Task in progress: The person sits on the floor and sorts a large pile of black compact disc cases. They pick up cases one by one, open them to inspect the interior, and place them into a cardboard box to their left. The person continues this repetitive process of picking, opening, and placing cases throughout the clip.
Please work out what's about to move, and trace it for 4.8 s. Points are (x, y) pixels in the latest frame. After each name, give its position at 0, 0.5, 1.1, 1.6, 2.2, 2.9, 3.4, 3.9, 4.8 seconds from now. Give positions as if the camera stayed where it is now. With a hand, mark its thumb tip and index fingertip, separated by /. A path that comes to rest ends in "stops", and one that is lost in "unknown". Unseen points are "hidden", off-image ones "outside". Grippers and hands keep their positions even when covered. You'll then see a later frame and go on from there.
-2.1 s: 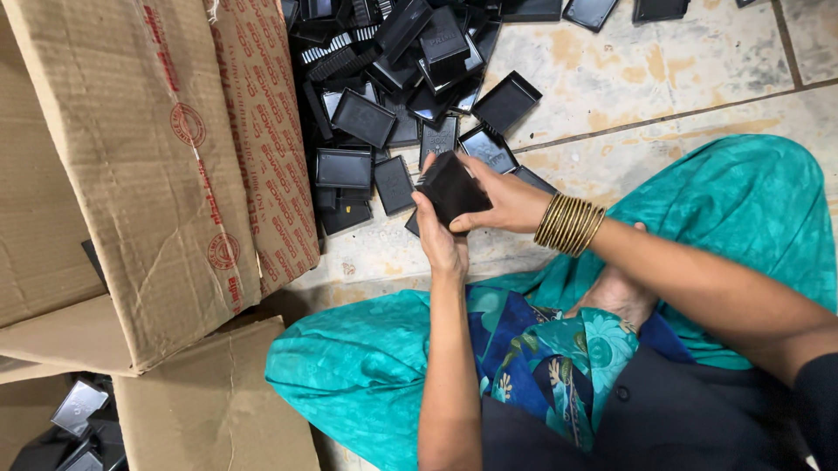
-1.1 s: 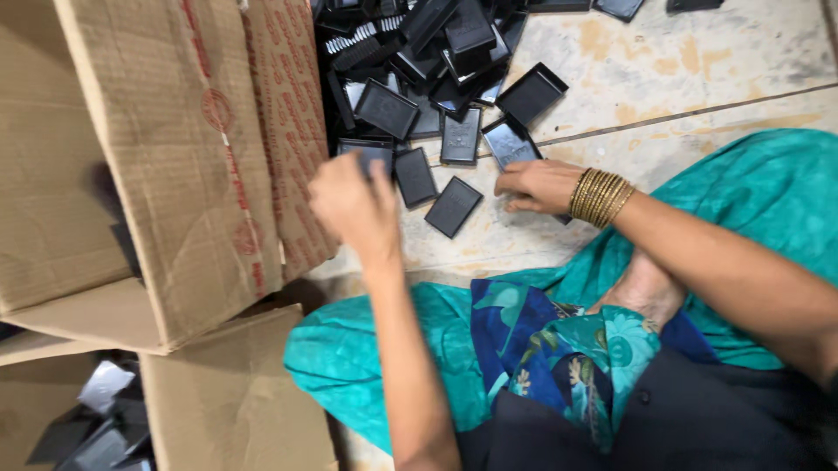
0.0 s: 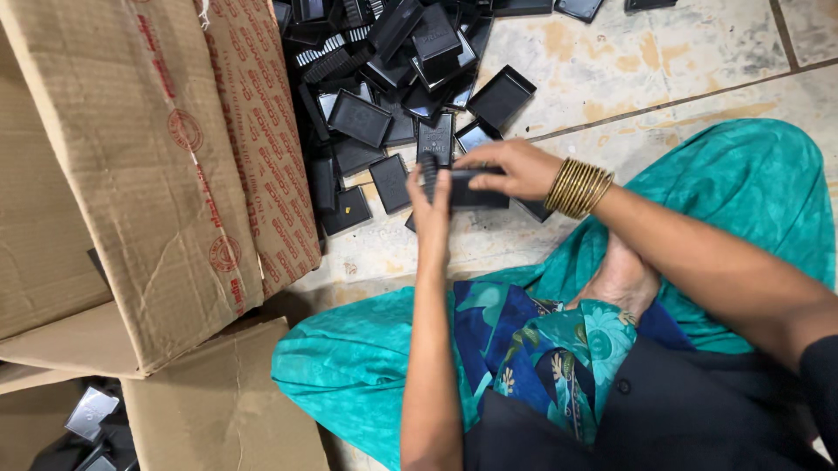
black case half: (471, 188) (482, 151) (443, 167) (442, 166) (432, 178) hidden hidden hidden hidden
black ribbed case half: (411, 222) (411, 222) (411, 222) (411, 222) (411, 222) (411, 222) (411, 222) (443, 209) (441, 190)
black case half: (649, 4) (649, 4) (649, 4) (649, 4) (649, 4) outside (601, 32) (565, 106) (453, 170)
left hand: (439, 174)/(417, 161) (383, 186)/(399, 161) (414, 182)/(403, 151) (409, 184)/(396, 151) (391, 193)/(399, 165) (581, 225)/(603, 221) (356, 219)/(333, 211) (449, 233)/(425, 186) (436, 194)/(410, 156)
right hand: (475, 186)/(462, 160) (498, 178)/(492, 139) (448, 204)/(445, 148) (453, 201)/(444, 137) (453, 200)/(446, 156) (599, 27)/outside (596, 40)/(608, 48) (582, 132)/(576, 86) (461, 203)/(444, 144)

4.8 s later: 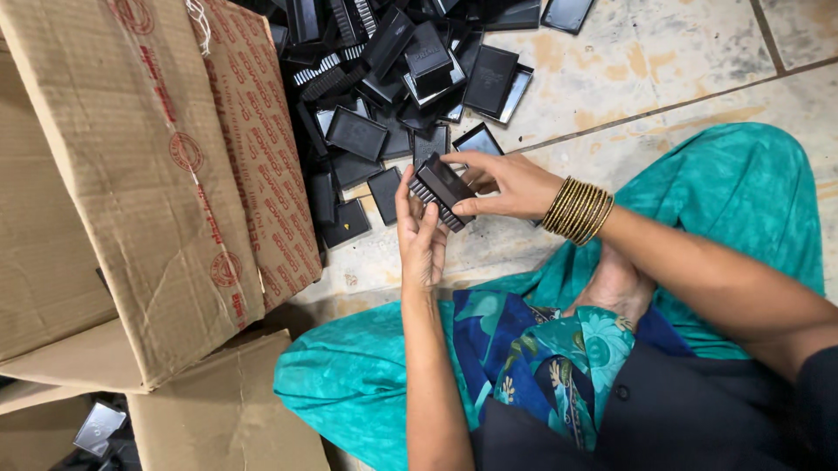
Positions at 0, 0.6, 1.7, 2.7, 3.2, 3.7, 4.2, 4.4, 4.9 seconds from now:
black ribbed case half: (435, 203) (412, 201) hidden hidden hidden hidden hidden hidden hidden
black case half: (448, 182) (441, 208) hidden hidden hidden hidden hidden hidden hidden
black case half: hidden hidden hidden (408, 217) (425, 208) (419, 211) stops
black case lid: (427, 52) (427, 52) (432, 62) (457, 138) (443, 182) (426, 188) (426, 203) (424, 200) hidden
left hand: (434, 204)/(408, 167) (424, 207)/(416, 195) (436, 207)/(422, 197) (366, 232)/(404, 188) (384, 212)/(414, 182) (382, 213)/(402, 176) (382, 213)/(392, 181) (381, 213)/(390, 183) (375, 220)/(382, 186)
right hand: (458, 212)/(441, 154) (456, 220)/(453, 191) (422, 86)/(432, 37) (466, 166)/(459, 130) (453, 173)/(452, 148) (438, 218)/(428, 160) (433, 237)/(419, 175) (434, 234)/(420, 170) (433, 234)/(422, 177)

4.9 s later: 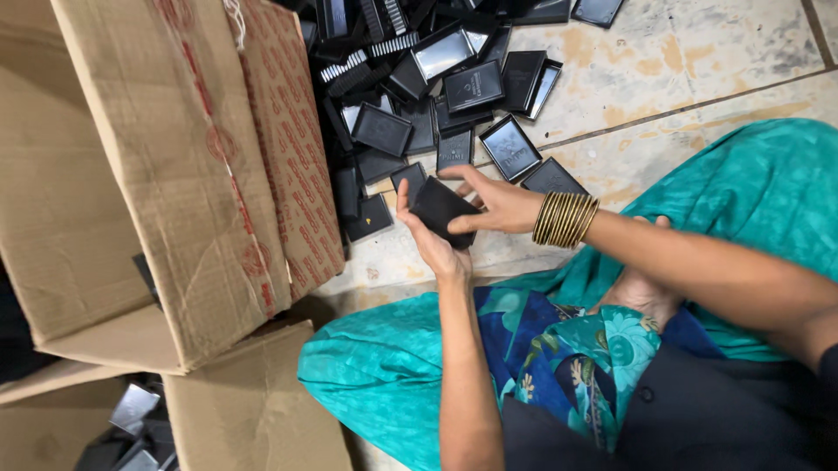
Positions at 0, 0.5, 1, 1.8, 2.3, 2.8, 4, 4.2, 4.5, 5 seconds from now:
black case half: (443, 213) (367, 250) hidden hidden hidden hidden hidden hidden hidden hidden
black case half: (454, 149) (454, 149) (471, 136) (497, 172) (454, 183) (438, 188) (438, 201) (440, 195) (461, 208) (251, 274)
black case lid with logo: (473, 86) (473, 86) (473, 86) (473, 86) (489, 100) (455, 138) (445, 190) (450, 187) hidden hidden
left hand: (397, 218)/(404, 184) (366, 236)/(344, 250) (159, 237)/(108, 249) (467, 207)/(476, 195) (432, 201)/(457, 163) (427, 187)/(421, 157) (420, 202)/(422, 165) (415, 203)/(420, 167) (438, 195)/(434, 220) (214, 273)/(219, 289)
right hand: (455, 232)/(443, 175) (447, 237)/(431, 220) (457, 177)/(445, 169) (527, 161)/(514, 139) (534, 123)/(526, 102) (489, 167)/(486, 108) (466, 227)/(451, 161) (463, 222)/(452, 156) (463, 235)/(468, 194) (455, 256)/(431, 216)

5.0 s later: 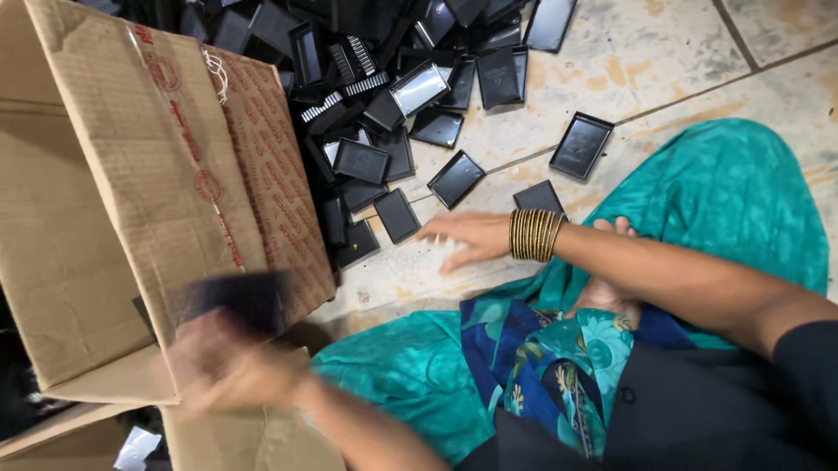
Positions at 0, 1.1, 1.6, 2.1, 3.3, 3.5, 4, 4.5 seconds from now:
black case lid: (498, 79) (498, 79) (498, 79) (498, 79) (498, 79) (498, 79) (498, 79) (510, 97)
glossy black case tray: (580, 145) (580, 145) (580, 145) (580, 145) (563, 116) (460, 173) (391, 220) (391, 220)
black ribbed case half: (397, 216) (400, 221) (428, 201) (424, 199) hidden hidden hidden hidden
glossy black case half: (456, 179) (505, 164) (459, 149) (436, 187) hidden hidden hidden hidden
black case half: (538, 200) (538, 200) (538, 200) (538, 200) (538, 200) (538, 200) (472, 222) (471, 228)
left hand: (208, 308)/(215, 323) (425, 230)/(378, 210) (442, 208)/(391, 183) (442, 214)/(403, 173) (190, 312)/(124, 368) (410, 216)/(371, 215) (479, 217)/(475, 203) (511, 232)/(461, 208)
right hand: (444, 274)/(418, 238) (526, 189)/(509, 147) (474, 178)/(469, 126) (453, 218)/(435, 165) (536, 165)/(548, 150) (505, 189)/(502, 170) (502, 203)/(488, 168) (523, 134)/(531, 107)

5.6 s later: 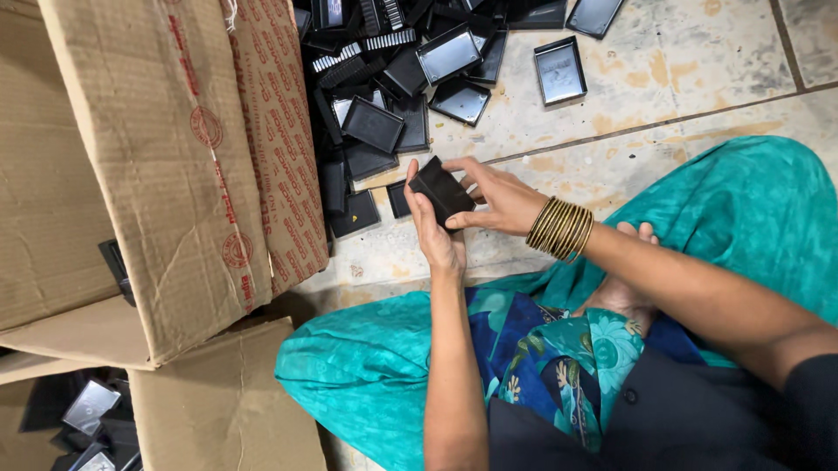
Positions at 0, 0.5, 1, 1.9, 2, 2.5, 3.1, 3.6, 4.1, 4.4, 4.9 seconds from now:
black case lid: (446, 187) (428, 221) hidden hidden hidden hidden hidden hidden hidden hidden hidden
black case tray: (373, 124) (373, 124) (373, 124) (371, 137) (381, 139) (440, 132) (415, 192) (418, 191) (415, 190) (423, 189) hidden
glossy black case half: (460, 101) (460, 101) (460, 101) (489, 113) (494, 127) (500, 108) (429, 176) (430, 179) (429, 177) (434, 180) (429, 208)
left hand: (413, 196)/(413, 165) (411, 200)/(407, 217) unknown
right hand: (451, 226)/(446, 165) (451, 236)/(446, 205) (473, 160)/(460, 134) (503, 161)/(503, 126) (508, 158)/(505, 126) (510, 143)/(505, 107) (443, 211)/(432, 146) (444, 215)/(432, 153) (445, 211)/(431, 149) (444, 219)/(434, 153) (453, 223)/(453, 196)

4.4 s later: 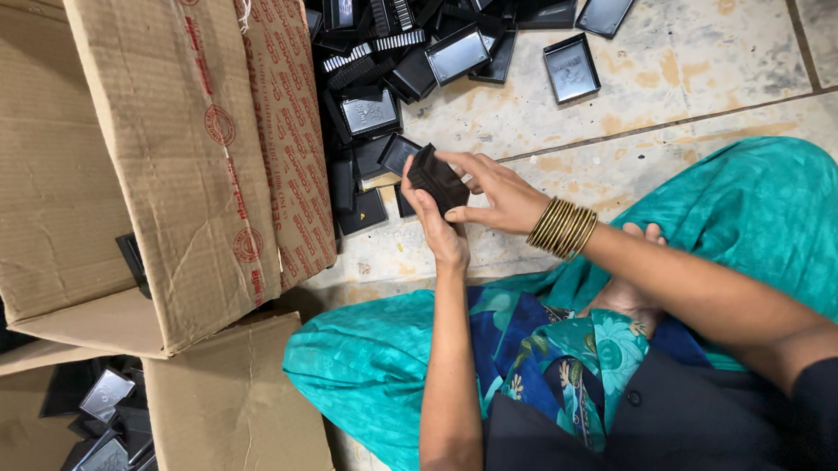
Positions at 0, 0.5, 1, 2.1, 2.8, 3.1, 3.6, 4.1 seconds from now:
glossy black case half: (441, 179) (439, 205) (10, 258) hidden hidden hidden hidden hidden
black case half with yellow speck: (361, 212) (361, 212) (361, 212) (408, 222) (491, 243) (503, 203) (502, 178) (462, 182)
black ribbed case half: (398, 153) (398, 153) (398, 153) (398, 153) (473, 163) (432, 157) (422, 188) (442, 189)
left hand: (413, 192)/(412, 160) (419, 181)/(419, 197) (14, 229)/outside (422, 246)/(389, 215) (489, 185)/(459, 140) (460, 182)/(416, 140) (421, 203)/(405, 166) (424, 189)/(431, 158)
right hand: (451, 219)/(443, 152) (461, 223)/(461, 196) (469, 226)/(457, 210) (506, 180)/(500, 156) (525, 258)/(480, 225) (526, 226)/(498, 184) (510, 201)/(499, 153) (461, 211)/(459, 143)

